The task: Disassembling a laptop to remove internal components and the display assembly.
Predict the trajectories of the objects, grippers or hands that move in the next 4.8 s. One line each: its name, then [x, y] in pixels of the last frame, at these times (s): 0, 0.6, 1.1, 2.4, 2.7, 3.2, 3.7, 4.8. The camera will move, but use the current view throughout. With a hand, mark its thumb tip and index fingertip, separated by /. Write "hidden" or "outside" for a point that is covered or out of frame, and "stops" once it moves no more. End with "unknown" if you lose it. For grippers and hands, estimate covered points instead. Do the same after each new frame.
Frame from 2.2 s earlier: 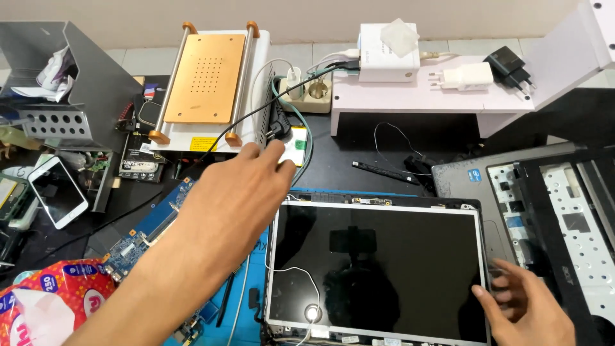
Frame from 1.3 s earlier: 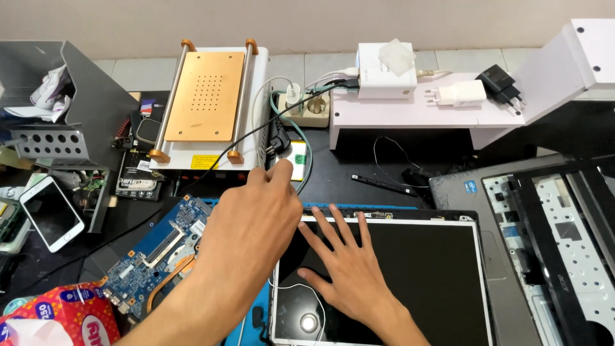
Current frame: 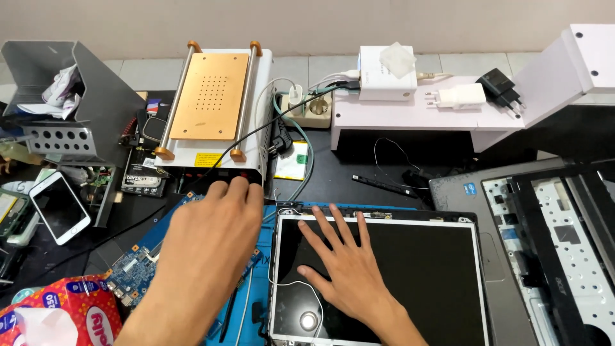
black-handled screwdriver: hidden [231, 232] [238, 225] hidden [259, 210] [332, 251] [365, 261] hidden
left hand: [236, 227]/[244, 204] [204, 248]/[194, 245] [219, 245]/[212, 237] [251, 224]/[244, 214] [244, 216]/[230, 214] [310, 251]/[307, 245] [336, 256]/[337, 249] [473, 231]/[489, 216]
right hand: [300, 270]/[304, 222] [312, 264]/[314, 224] [312, 264]/[314, 224] [313, 265]/[315, 225] [319, 265]/[320, 225] [405, 266]/[396, 254] [445, 288]/[437, 257] [459, 306]/[471, 266]

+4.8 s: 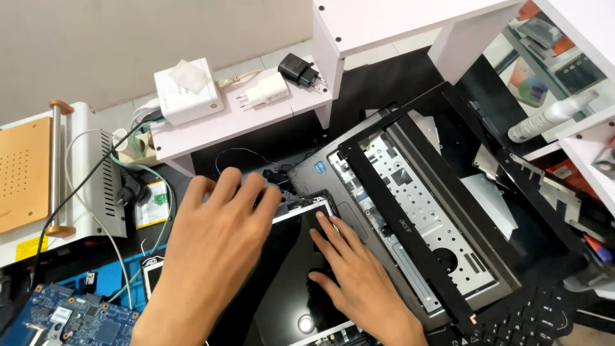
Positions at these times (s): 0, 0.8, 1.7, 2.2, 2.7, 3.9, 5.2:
black-handled screwdriver: hidden hidden hidden hidden hidden [227, 334] outside
metal hinge bracket: [345, 247] [345, 247] [345, 247] [345, 247] [345, 247] [345, 247] [368, 241]
left hand: [253, 219]/[259, 201] [305, 193]/[301, 191] [309, 192]/[310, 184] [293, 213]/[295, 197] [292, 210]/[296, 191] [212, 341]/[210, 337] outside
right hand: [312, 277]/[315, 237] [314, 275]/[320, 235] [314, 278]/[318, 234] [320, 273]/[320, 228] [325, 258]/[325, 227] [300, 301]/[291, 292] [370, 258]/[376, 255]

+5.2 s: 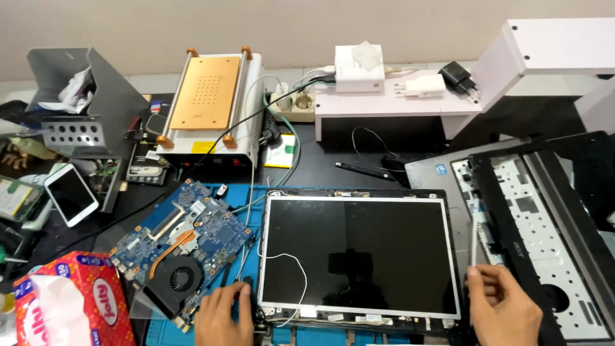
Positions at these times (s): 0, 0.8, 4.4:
metal hinge bracket: [474, 255] [365, 253] [597, 213]
metal hinge bracket: [261, 255] [261, 255] [573, 233]
thin white antenna wire: [287, 256] [287, 256] [369, 268]
left hand: [246, 289]/[244, 288] [259, 336]/[257, 322] [338, 282]/[339, 295]
right hand: [472, 271]/[476, 271] [368, 271]/[366, 269] [587, 228]/[608, 215]

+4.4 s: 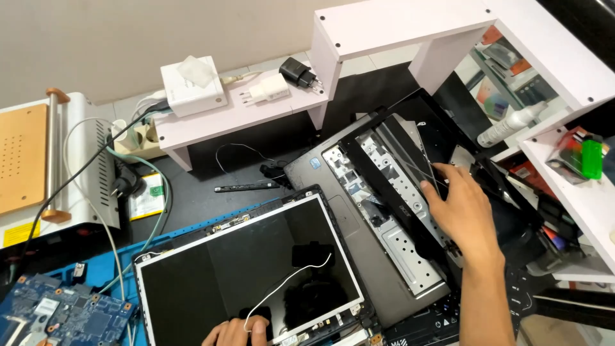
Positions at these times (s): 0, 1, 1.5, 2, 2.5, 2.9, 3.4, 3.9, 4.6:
metal hinge bracket: [429, 168] [383, 191] stops
metal hinge bracket: [419, 190] [368, 221] stops
thin white antenna wire: [283, 284] [237, 297] [136, 338] [165, 304] [156, 305] outside outside [97, 330] [66, 330]
laptop display assembly: [248, 277] [248, 277] [255, 279] [257, 277] [260, 275] [260, 275] [260, 275] [260, 275] [253, 284]
left hand: [249, 317]/[258, 327] [188, 339]/[202, 335] outside outside outside outside outside outside outside
right hand: [426, 182]/[437, 166] [290, 286]/[289, 280] [322, 242]/[328, 218] [295, 322]/[279, 270] [300, 327]/[296, 308] outside/[279, 336] outside outside [330, 291]/[339, 250]

